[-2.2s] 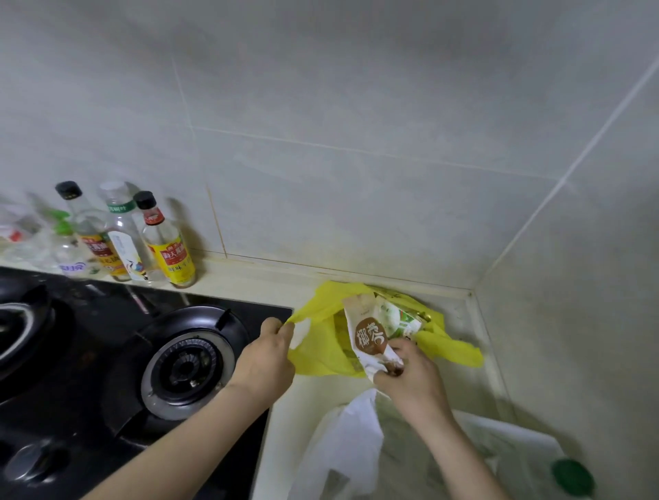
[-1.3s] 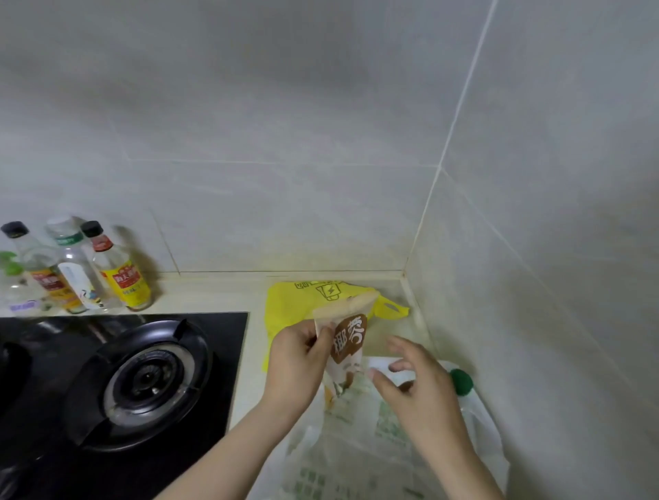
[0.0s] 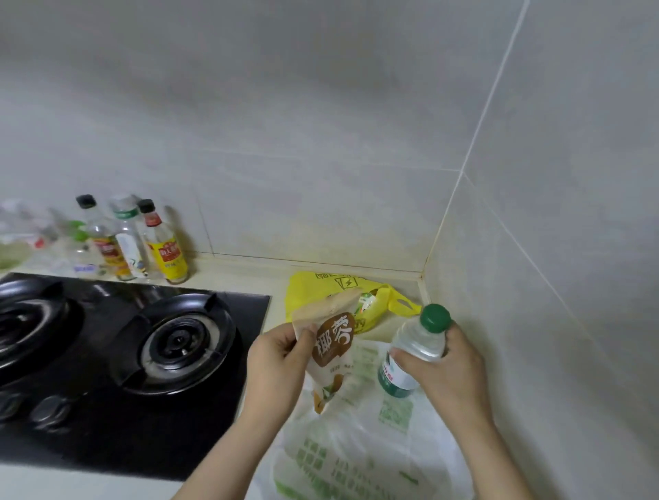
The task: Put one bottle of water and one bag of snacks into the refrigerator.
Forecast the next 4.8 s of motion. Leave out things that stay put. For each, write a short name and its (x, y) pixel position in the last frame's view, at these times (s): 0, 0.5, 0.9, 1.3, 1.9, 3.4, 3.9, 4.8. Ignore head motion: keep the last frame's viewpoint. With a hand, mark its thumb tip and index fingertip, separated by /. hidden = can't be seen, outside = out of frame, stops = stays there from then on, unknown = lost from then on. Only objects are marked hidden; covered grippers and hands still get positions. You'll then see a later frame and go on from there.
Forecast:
cream and brown snack bag: (329, 342) (144, 363) outside hidden hidden hidden hidden hidden
green-capped water bottle: (412, 353) (208, 342) outside outside hidden hidden hidden hidden
left hand: (311, 322)/(310, 354) (70, 354)/(97, 372) outside unknown
right hand: (392, 354)/(417, 328) (190, 351)/(220, 315) outside unknown

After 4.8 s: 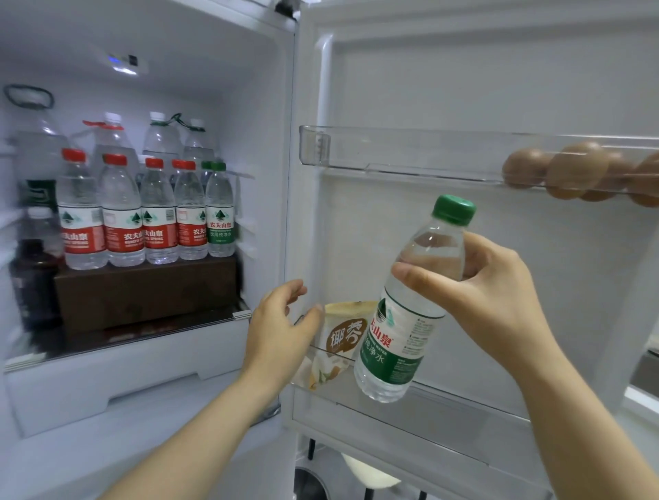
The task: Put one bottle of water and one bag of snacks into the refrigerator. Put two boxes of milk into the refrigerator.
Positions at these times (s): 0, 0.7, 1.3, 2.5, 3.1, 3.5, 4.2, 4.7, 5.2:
green-capped water bottle: (413, 302) (210, 296) (38, 293) (29, 284) (26, 281) (26, 282) (19, 276) (9, 282) hidden
left hand: (317, 305)/(304, 278) (215, 339)/(208, 305) (93, 344)/(72, 309) (59, 314)/(37, 302) (57, 311)/(28, 295) (52, 316)/(13, 296) (50, 323)/(35, 310) (110, 362)/(106, 337) (282, 484)/(288, 449)
right hand: (397, 269)/(412, 254) (195, 262)/(223, 243) (19, 270)/(60, 250) (94, 284)/(94, 278) (18, 255)/(25, 235) (22, 255)/(23, 234) (43, 252)/(60, 228) (178, 340)/(189, 318) outside/(352, 498)

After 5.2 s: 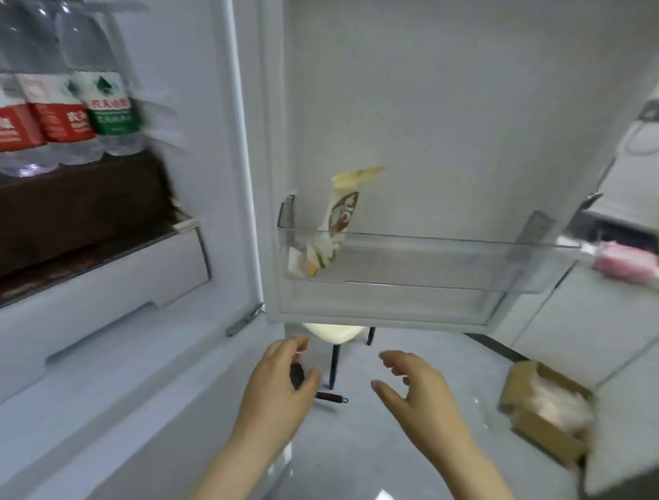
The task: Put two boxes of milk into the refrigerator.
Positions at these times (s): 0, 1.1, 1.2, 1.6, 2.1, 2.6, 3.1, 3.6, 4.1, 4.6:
left hand: (315, 364)/(309, 335) outside outside outside unknown
right hand: (373, 381)/(376, 352) outside outside unknown

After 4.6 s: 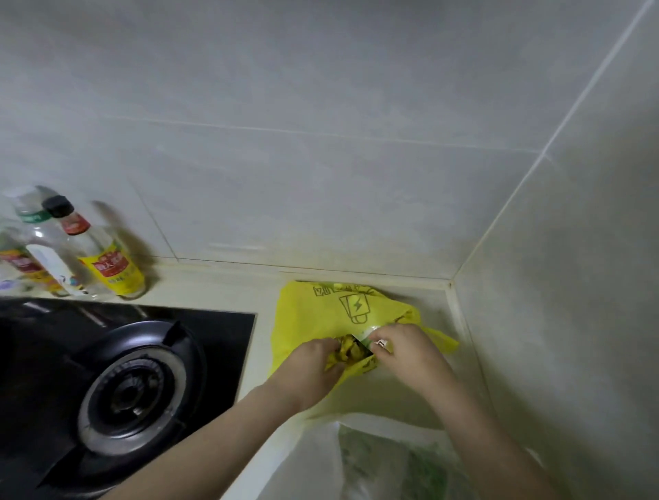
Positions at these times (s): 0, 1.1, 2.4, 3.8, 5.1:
white and green milk carton: hidden (331, 298) (333, 301) (329, 321) (333, 321)
white and green milk carton: (375, 338) (360, 320) (368, 319) (370, 330) (376, 316)
left hand: (344, 360)/(344, 348) (331, 344)/(306, 268) (327, 309)/(330, 280) (333, 338)/(332, 304) (331, 341)/(332, 307)
right hand: (371, 341)/(365, 334) (363, 343)/(371, 307) (373, 339)/(382, 305) (376, 348)/(387, 310) (365, 326)/(386, 314)

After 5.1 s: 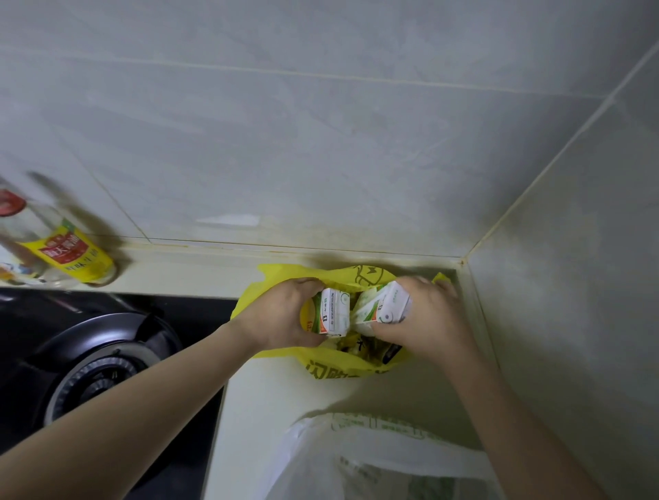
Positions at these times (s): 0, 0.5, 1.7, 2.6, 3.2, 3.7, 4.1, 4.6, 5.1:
white and green milk carton: (380, 307) (376, 283) outside hidden hidden hidden hidden hidden hidden
left hand: (328, 336)/(329, 295) (323, 331)/(317, 285) unknown
right hand: (368, 324)/(393, 306) (362, 295)/(382, 282) unknown

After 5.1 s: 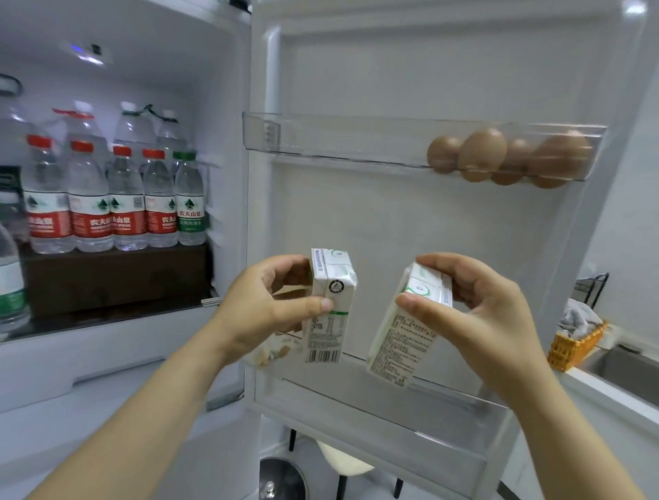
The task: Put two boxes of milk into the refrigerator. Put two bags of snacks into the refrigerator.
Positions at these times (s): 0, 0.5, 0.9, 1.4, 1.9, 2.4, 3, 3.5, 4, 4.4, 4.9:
white and green milk carton: (329, 306) (325, 294) (310, 309) (298, 328) (297, 327) (296, 327) (298, 327) (298, 313) (298, 313) hidden hidden
white and green milk carton: (410, 325) (376, 300) (361, 306) (360, 305) (351, 329) (326, 332) (323, 329) (325, 328) (325, 328) hidden hidden
left hand: (331, 310)/(330, 265) (318, 292)/(328, 258) (304, 310)/(318, 277) (296, 321)/(307, 299) (299, 310)/(309, 288) (295, 308)/(308, 284) (298, 307)/(307, 279) (320, 320)/(337, 299) (524, 481)/(550, 425) unknown
right hand: (403, 307)/(412, 263) (365, 281)/(385, 253) (349, 285)/(370, 261) (346, 282)/(368, 260) (334, 315)/(349, 287) (307, 322)/(327, 292) (308, 316)/(326, 287) (358, 344)/(375, 318) outside unknown

